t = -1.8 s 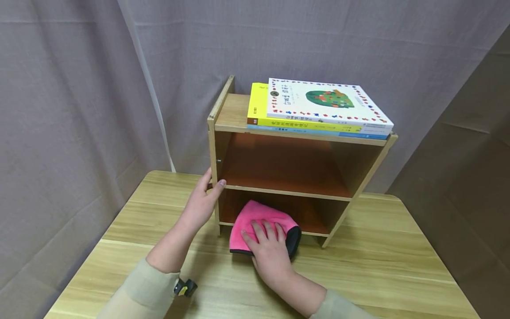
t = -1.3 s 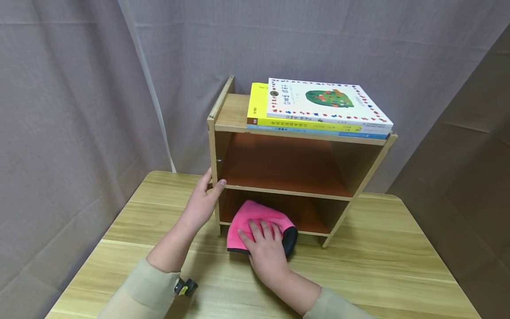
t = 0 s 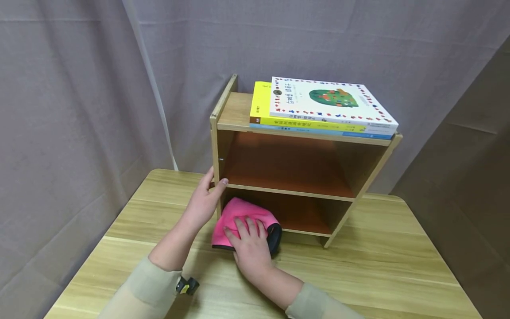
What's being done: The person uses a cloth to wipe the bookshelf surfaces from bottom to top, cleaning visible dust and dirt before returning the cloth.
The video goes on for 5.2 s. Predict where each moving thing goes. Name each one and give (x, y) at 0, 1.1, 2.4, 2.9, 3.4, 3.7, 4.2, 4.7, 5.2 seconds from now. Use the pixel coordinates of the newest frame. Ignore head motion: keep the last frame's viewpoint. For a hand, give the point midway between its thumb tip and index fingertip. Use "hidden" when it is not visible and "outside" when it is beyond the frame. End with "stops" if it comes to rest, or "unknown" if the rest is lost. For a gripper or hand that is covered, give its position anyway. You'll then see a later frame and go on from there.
pink cloth with black edging: (245, 225) (237, 231) (235, 239) (237, 244) (237, 245) (236, 245) (237, 245) (239, 244) (243, 247)
right hand: (239, 237) (234, 246) (232, 251) (234, 254) (233, 255) (232, 259) (237, 258) (240, 256) (247, 258)

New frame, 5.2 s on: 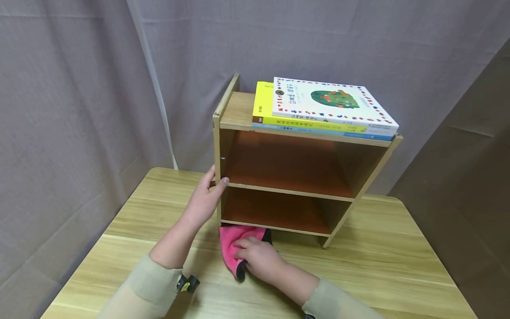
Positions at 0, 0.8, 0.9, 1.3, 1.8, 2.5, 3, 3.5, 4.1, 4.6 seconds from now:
pink cloth with black edging: (242, 246) (260, 254) (262, 254) (273, 243) (294, 223) (312, 218) (317, 212) (320, 219) (321, 219) (314, 215)
right hand: (247, 257) (267, 266) (270, 265) (280, 256) (301, 239) (318, 231) (326, 221) (330, 227) (330, 225) (319, 220)

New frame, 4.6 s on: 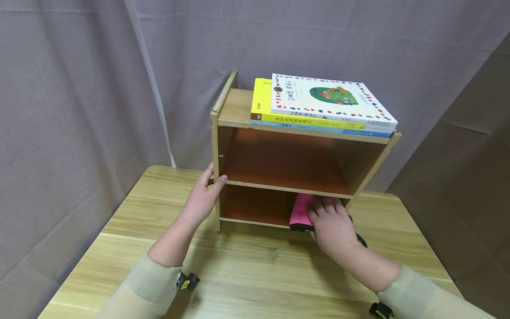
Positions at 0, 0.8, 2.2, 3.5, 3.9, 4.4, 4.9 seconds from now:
pink cloth with black edging: (312, 212) (305, 211) (299, 214) (284, 213) (281, 213) (272, 212) (266, 212)
right hand: (318, 217) (304, 218) (290, 222) (272, 223) (269, 221) (260, 221) (253, 221)

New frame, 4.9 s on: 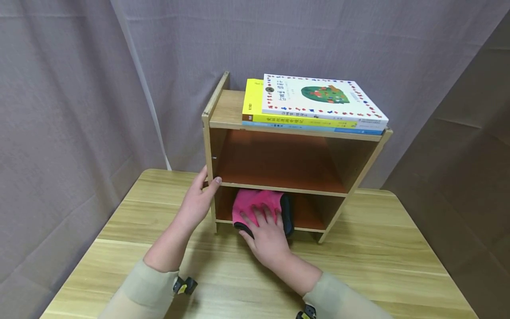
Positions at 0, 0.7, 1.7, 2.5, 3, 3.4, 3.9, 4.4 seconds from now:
pink cloth with black edging: (262, 213) (247, 212) (244, 210) (243, 201) (238, 199) (232, 199) (227, 202) (227, 205)
right hand: (249, 222) (235, 223) (234, 219) (242, 198) (235, 197) (229, 197) (227, 204) (231, 208)

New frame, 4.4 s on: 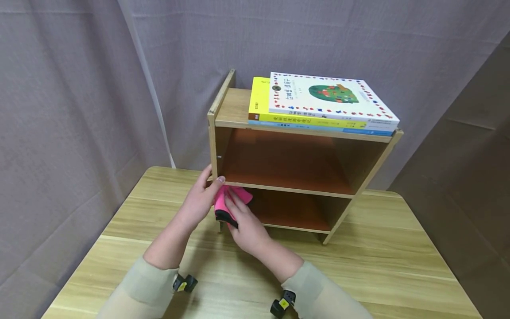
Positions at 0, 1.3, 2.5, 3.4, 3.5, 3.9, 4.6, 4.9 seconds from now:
pink cloth with black edging: (231, 204) (237, 210) (255, 214) (282, 222) (285, 223) (298, 230) (321, 245) (335, 245)
right hand: (235, 208) (244, 222) (268, 224) (295, 233) (298, 235) (311, 244) (335, 263) (346, 262)

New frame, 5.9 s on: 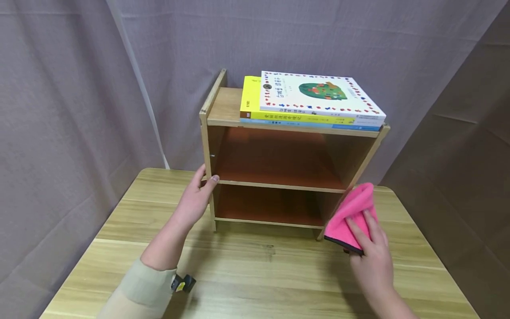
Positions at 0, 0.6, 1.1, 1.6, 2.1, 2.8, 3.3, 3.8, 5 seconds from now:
pink cloth with black edging: (353, 218) (347, 210) (348, 208) (345, 207) (340, 212) (337, 220) (338, 219) (341, 218) (349, 205)
left hand: (226, 168) (226, 168) (226, 168) (226, 168) (226, 168) (226, 168) (223, 165) (208, 127) (221, 103)
right hand: (357, 231) (347, 221) (338, 216) (336, 214) (333, 216) (330, 223) (331, 223) (336, 220) (341, 209)

